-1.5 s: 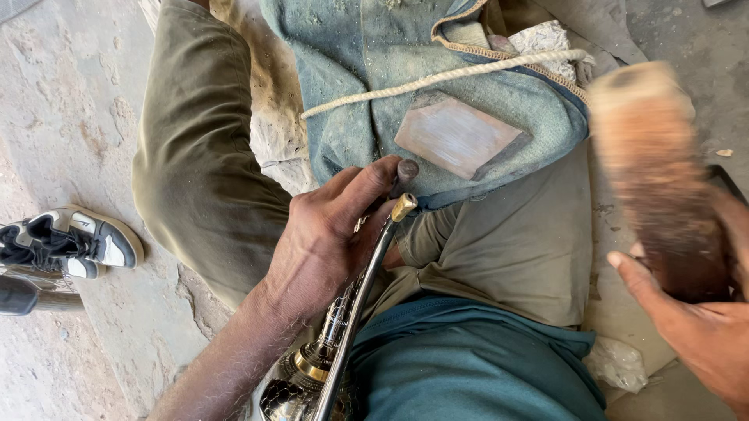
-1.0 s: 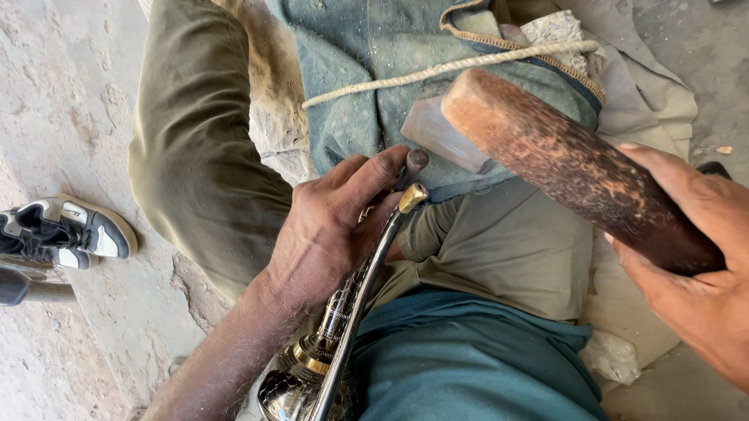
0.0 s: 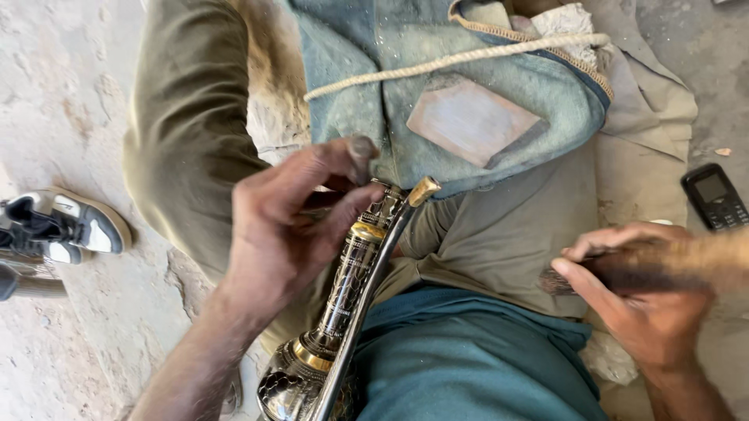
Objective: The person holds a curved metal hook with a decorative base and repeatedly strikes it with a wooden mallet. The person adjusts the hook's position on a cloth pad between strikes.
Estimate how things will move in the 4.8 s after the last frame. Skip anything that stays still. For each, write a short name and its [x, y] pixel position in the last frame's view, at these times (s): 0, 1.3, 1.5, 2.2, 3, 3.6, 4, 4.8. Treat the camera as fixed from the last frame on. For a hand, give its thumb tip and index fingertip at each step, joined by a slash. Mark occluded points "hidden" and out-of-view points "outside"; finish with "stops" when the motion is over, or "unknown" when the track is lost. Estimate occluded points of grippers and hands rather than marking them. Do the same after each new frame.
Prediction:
wooden mallet stick: [661, 265] [656, 117] [569, 139] [636, 131] [561, 153] [560, 158] [544, 187] [584, 159]
small steel chisel: [360, 161] [402, 172] [405, 171] [408, 167] [417, 167] [421, 167] [419, 172] [426, 169]
left hand: [381, 188]/[370, 157] [397, 205]/[398, 153] [396, 203]/[404, 152] [397, 203]/[409, 150] [401, 204]/[421, 149] [399, 203]/[425, 147] [400, 204]/[428, 151] [400, 208]/[433, 157]
right hand: [569, 257]/[603, 235] [635, 211]/[637, 153] [631, 207]/[618, 159] [628, 218]/[619, 168] [599, 219]/[605, 181] [599, 232]/[603, 185] [604, 246]/[615, 209] [606, 237]/[605, 212]

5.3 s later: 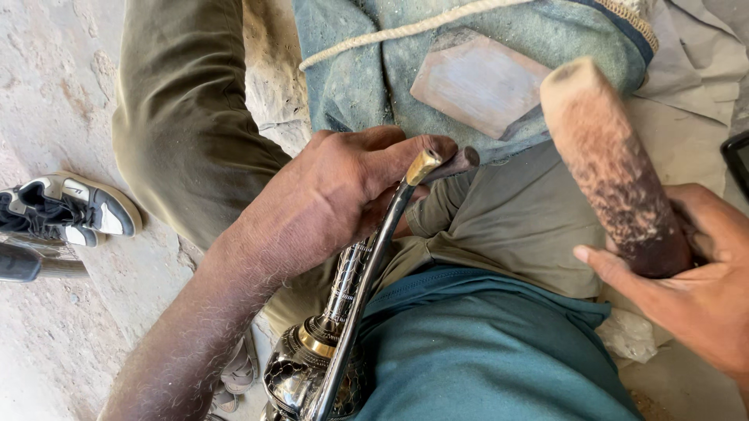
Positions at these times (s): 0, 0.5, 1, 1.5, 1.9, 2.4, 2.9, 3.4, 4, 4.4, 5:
wooden mallet stick: [614, 170] [618, 164] [679, 162] [706, 264] [605, 122] [658, 84] [575, 123] [607, 92] [582, 115] [594, 116] [715, 63]
small steel chisel: [453, 164] [457, 157] [460, 161] [388, 126] [400, 134] [405, 128] [410, 131] [416, 126] [421, 128] [428, 132] [402, 116]
left hand: [410, 203]/[452, 142] [404, 195]/[457, 141] [403, 187]/[459, 138] [409, 162]/[381, 141] [408, 167]/[402, 115] [412, 163]/[409, 101] [409, 164]/[411, 107] [414, 167]/[421, 103] [417, 168]/[428, 101] [417, 162]/[433, 104] [409, 163]/[399, 95]
right hand: [596, 252]/[626, 227] [576, 245]/[606, 239] [583, 252]/[609, 229] [628, 232]/[646, 195] [675, 192]/[686, 131] [676, 183]/[664, 103] [670, 186]/[663, 98] [681, 180]/[655, 115] [672, 178]/[649, 118] [669, 176]/[647, 117] [674, 122]/[652, 66]

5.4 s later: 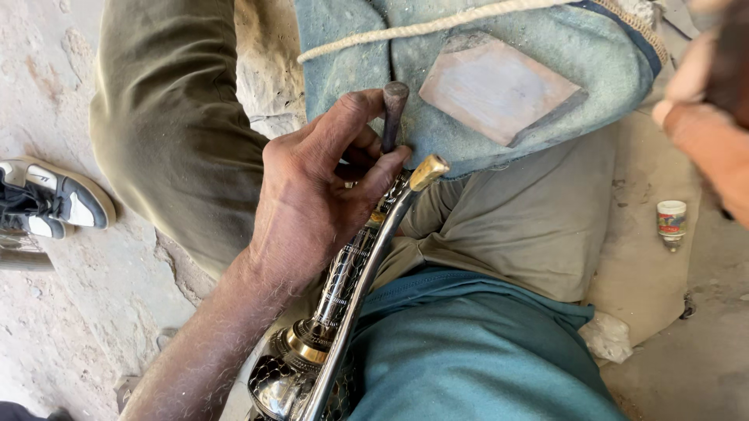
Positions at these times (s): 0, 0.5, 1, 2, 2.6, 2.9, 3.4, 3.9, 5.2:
wooden mallet stick: [730, 64] [706, 89] [699, 164] [728, 138] [737, 209] [686, 97] outside [644, 168] [736, 166]
small steel chisel: [392, 117] [409, 120] [393, 120] [418, 133] [389, 116] [335, 288] [482, 296] [381, 162] [501, 153]
engraved metal ewer with curved spout: [326, 317] [326, 318] [327, 320] [326, 320] [324, 319] [337, 301] [349, 292] [330, 327] [339, 326]
left hand: [405, 161]/[395, 102] [410, 171]/[412, 104] [402, 171]/[391, 112] [410, 174]/[411, 143] [392, 166]/[383, 135] [339, 319]/[351, 330] [426, 313]/[441, 273] [387, 194]/[389, 166] [477, 184]/[532, 120]
right hand: [664, 114]/[646, 61] [654, 150]/[641, 101] [655, 112]/[644, 64] [609, 222]/[647, 179] [627, 238]/[664, 214] [573, 184]/[621, 129] [577, 75]/outside [604, 190]/[621, 144] [634, 255]/[651, 220]

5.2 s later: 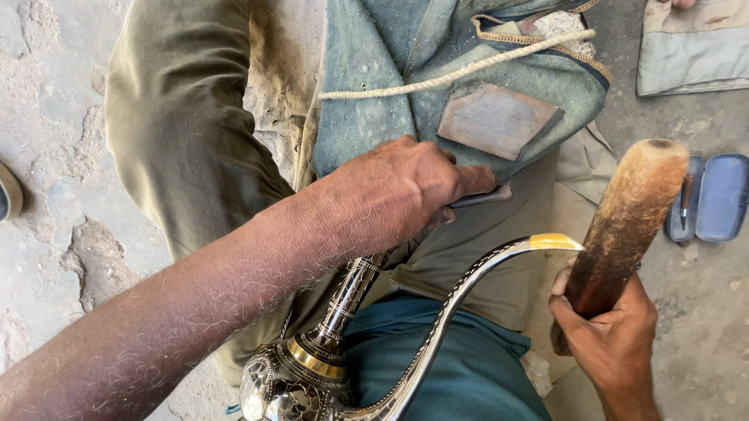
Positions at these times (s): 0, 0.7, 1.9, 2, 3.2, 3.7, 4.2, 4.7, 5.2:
wooden mallet stick: [618, 234] [557, 251] [625, 270] [556, 266] [607, 268] [555, 275] [643, 274] [607, 251] [565, 259]
small steel chisel: [477, 198] [479, 202] [484, 211] [484, 212] [484, 220] [482, 223] [486, 193] [488, 197] [490, 201]
left hand: [458, 219]/[502, 177] [454, 217]/[503, 181] [457, 222]/[511, 196] [457, 222]/[513, 196] [461, 225]/[525, 208] [467, 233]/[520, 212] [465, 207]/[512, 175] [464, 204]/[514, 178] [461, 215]/[519, 185]
right hand: [554, 295]/[566, 269] [544, 303]/[557, 277] [531, 312]/[551, 288] [531, 311]/[551, 289] [542, 317]/[562, 299] [537, 319]/[559, 301] [547, 315]/[570, 289] [538, 315]/[552, 287] [541, 317]/[557, 295]

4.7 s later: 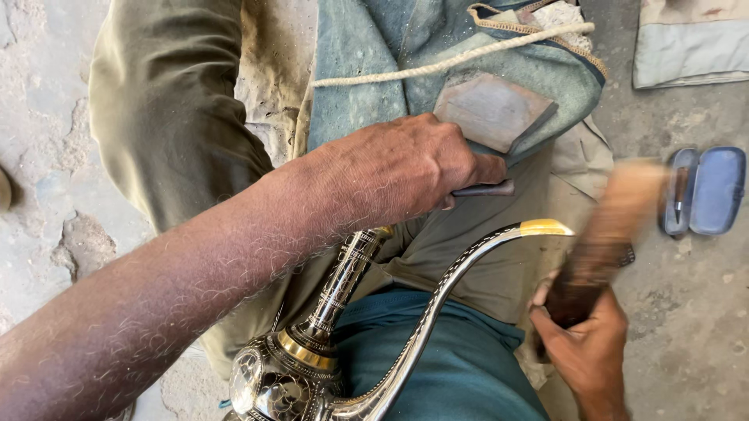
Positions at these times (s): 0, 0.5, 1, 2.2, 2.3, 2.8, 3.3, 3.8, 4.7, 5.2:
wooden mallet stick: [600, 246] [558, 253] [617, 262] [660, 305] [554, 273] [658, 314] [559, 274] [664, 317] [626, 249] [695, 207]
small steel chisel: [482, 189] [484, 193] [488, 197] [488, 204] [486, 208] [492, 206] [488, 209] [491, 207] [450, 144] [446, 144]
left hand: [458, 196]/[508, 170] [455, 207]/[513, 177] [466, 200]/[516, 184] [457, 212]/[517, 191] [453, 218]/[516, 196] [462, 219]/[525, 195] [461, 215]/[521, 196] [468, 216]/[524, 194] [444, 177]/[456, 136] [435, 181]/[445, 135]
right hand: [531, 309]/[546, 281] [534, 311]/[550, 289] [543, 310]/[567, 292] [548, 315]/[580, 296] [533, 322]/[554, 302] [560, 309]/[600, 298] [534, 322]/[556, 303] [560, 314]/[598, 302] [567, 292]/[596, 267] [614, 222]/[672, 178]

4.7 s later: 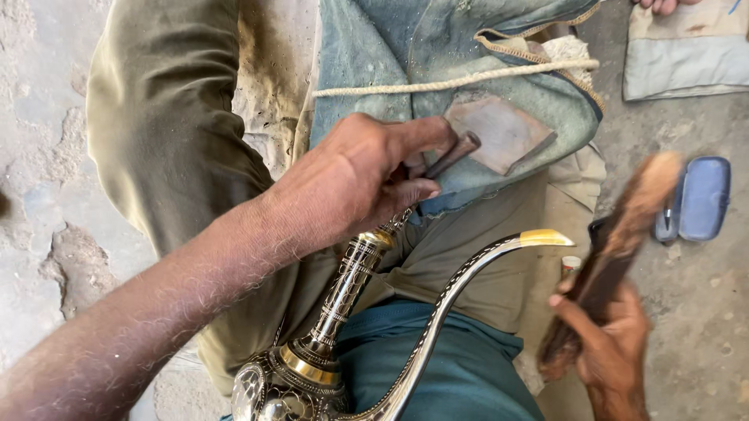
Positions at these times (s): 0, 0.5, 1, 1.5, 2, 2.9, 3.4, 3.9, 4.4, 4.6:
wooden mallet stick: [612, 260] [677, 221] [670, 258] [554, 227] [545, 250] [629, 253] [628, 298] [628, 255] [682, 161] [627, 144]
small steel chisel: [449, 158] [445, 157] [448, 136] [491, 195] [492, 200] [485, 183] [490, 195] [404, 135] [438, 161] [431, 161]
left hand: [443, 189]/[455, 150] [434, 193]/[444, 149] [445, 185]/[455, 135] [450, 184]/[490, 176] [450, 189]/[461, 189] [429, 184]/[492, 159] [440, 187]/[455, 187] [410, 169]/[414, 127] [426, 191]/[422, 158] [423, 194]/[423, 155]
right hand: [557, 301]/[584, 277] [603, 234]/[656, 193] [676, 230]/[702, 220] [522, 291]/[541, 262] [525, 308]/[543, 278] [540, 293]/[561, 265] [567, 290]/[605, 275] [545, 290]/[572, 266] [593, 250]/[619, 219] [618, 238]/[632, 202]

